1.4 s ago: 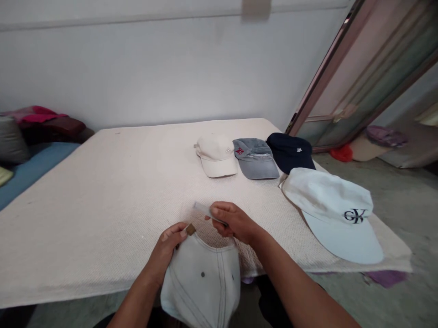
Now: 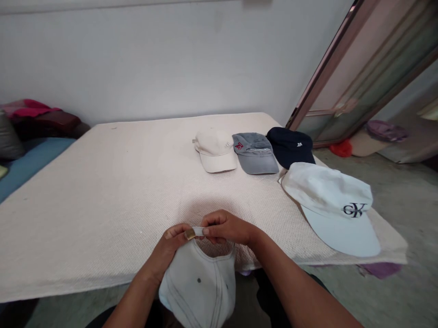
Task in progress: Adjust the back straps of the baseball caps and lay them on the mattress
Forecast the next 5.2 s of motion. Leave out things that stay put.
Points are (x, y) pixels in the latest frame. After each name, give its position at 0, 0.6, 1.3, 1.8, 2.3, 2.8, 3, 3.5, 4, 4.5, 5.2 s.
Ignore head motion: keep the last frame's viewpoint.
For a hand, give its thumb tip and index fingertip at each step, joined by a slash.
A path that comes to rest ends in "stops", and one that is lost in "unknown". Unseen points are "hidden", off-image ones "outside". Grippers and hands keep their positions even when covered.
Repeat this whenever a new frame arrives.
white cap with polo pony logo: (198, 284) (198, 289) (198, 290) (200, 287) (199, 287) (202, 290) (201, 290) (203, 288) (202, 242) (249, 213) (244, 207)
left hand: (193, 233)/(193, 236) (195, 239)/(195, 248) (195, 240)/(201, 236) (195, 242)/(194, 239) (190, 240)/(188, 240) (198, 243)/(195, 246) (185, 225)/(197, 244) (193, 242)/(194, 241) (165, 203)/(173, 199) (227, 217)/(228, 211) (223, 206)/(218, 199)
right hand: (203, 234)/(206, 239) (205, 242)/(203, 249) (200, 245)/(190, 236) (201, 237)/(204, 239) (204, 241)/(208, 243) (200, 243)/(208, 246) (199, 244)/(206, 245) (202, 240)/(207, 244) (232, 210)/(229, 208) (268, 177)/(266, 175) (269, 186)/(267, 182)

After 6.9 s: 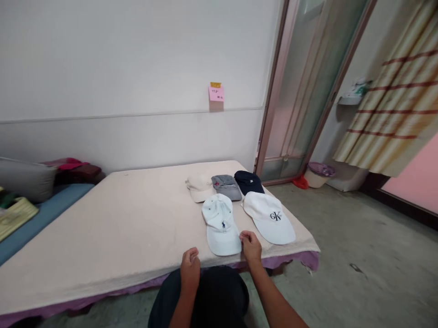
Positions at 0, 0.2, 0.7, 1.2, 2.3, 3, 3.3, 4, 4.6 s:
white cap with polo pony logo: (221, 223) (221, 223) (221, 223) (218, 222) (209, 212) stops
left hand: (197, 256)/(197, 249) (187, 267)/(188, 263) (181, 284)/(182, 280) (178, 283)/(177, 279) (170, 266)/(169, 263) (183, 253)/(182, 248) (166, 229)/(150, 219) (153, 226)/(115, 204) (156, 223)/(152, 214)
right hand: (243, 236)/(242, 234) (242, 236)/(242, 235) (242, 235)/(242, 235) (239, 239)/(240, 238) (203, 253)/(201, 252) (204, 249)/(203, 244) (197, 215)/(203, 200) (194, 205)/(203, 174) (201, 207)/(204, 182)

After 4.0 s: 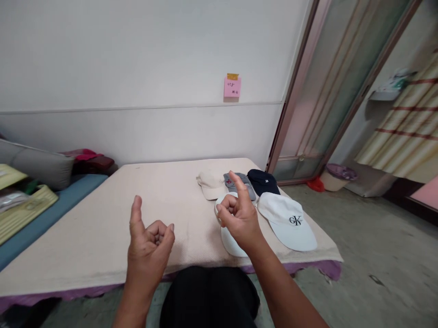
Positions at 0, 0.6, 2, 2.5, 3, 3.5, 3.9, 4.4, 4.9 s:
white cap with polo pony logo: (229, 235) (229, 235) (218, 232) (201, 238) (213, 253) (218, 253) (219, 253) (221, 256) (216, 251)
left hand: (175, 227)/(136, 201) (178, 224)/(172, 213) (219, 262)/(223, 249) (182, 219)/(183, 217) (207, 235)/(206, 236) (212, 232)/(213, 236) (214, 232)/(216, 235) (217, 239)/(217, 237) (205, 231)/(205, 227)
right hand: (219, 207)/(230, 173) (225, 209)/(229, 182) (231, 221)/(225, 225) (213, 242)/(207, 242) (224, 221)/(223, 220) (214, 232)/(210, 228) (218, 227)/(218, 229) (218, 224)/(216, 232) (226, 214)/(225, 222)

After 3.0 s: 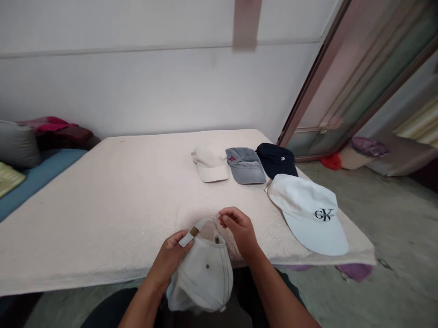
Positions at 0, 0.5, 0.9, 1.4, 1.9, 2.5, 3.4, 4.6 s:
white cap with polo pony logo: (202, 272) (209, 273) (211, 271) (213, 282) (205, 277) (185, 254) (190, 268) (185, 260)
left hand: (196, 238)/(196, 236) (204, 233)/(206, 236) (207, 234)/(210, 235) (210, 246)/(211, 240) (191, 238)/(193, 230) (160, 219)/(171, 217) (154, 249)/(160, 247) (139, 240)/(170, 232)
right hand: (222, 217)/(220, 215) (207, 234)/(201, 229) (212, 226)/(212, 229) (213, 224)/(209, 234) (225, 208)/(223, 219) (211, 225)/(205, 220) unknown

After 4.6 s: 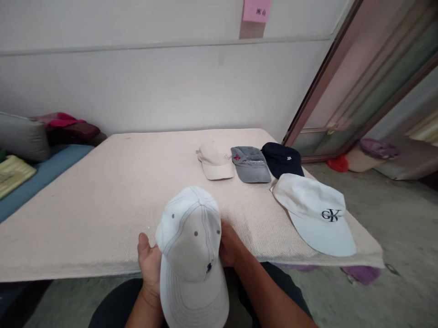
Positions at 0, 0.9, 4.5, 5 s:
white cap with polo pony logo: (192, 254) (202, 227) (95, 197) (95, 197)
white cap with CK logo: (315, 210) (315, 210) (285, 196) (192, 213)
left hand: (148, 232)/(178, 226) (185, 242)/(188, 228) (184, 222)/(194, 223) (166, 194)/(173, 184)
right hand: (206, 223)/(204, 221) (223, 208)/(221, 202) (334, 249)/(324, 241) (227, 269)/(230, 273)

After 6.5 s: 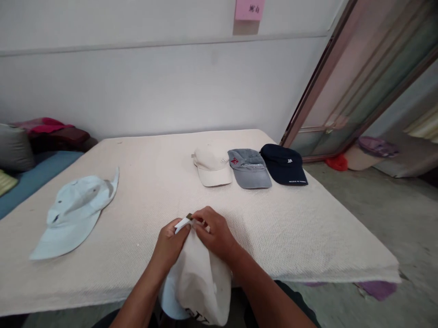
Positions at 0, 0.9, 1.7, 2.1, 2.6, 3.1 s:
white cap with CK logo: (198, 278) (201, 275) (199, 271) (197, 269) (181, 260) (184, 246)
left hand: (191, 225)/(192, 229) (195, 231)/(198, 235) (189, 233)/(194, 224) (181, 230)/(185, 223) (150, 220)/(153, 212) (154, 213)/(162, 208)
right hand: (197, 224)/(193, 220) (203, 217)/(208, 224) (196, 217)/(198, 226) (196, 221)/(199, 225) (211, 204)/(207, 211) (209, 207)/(201, 200)

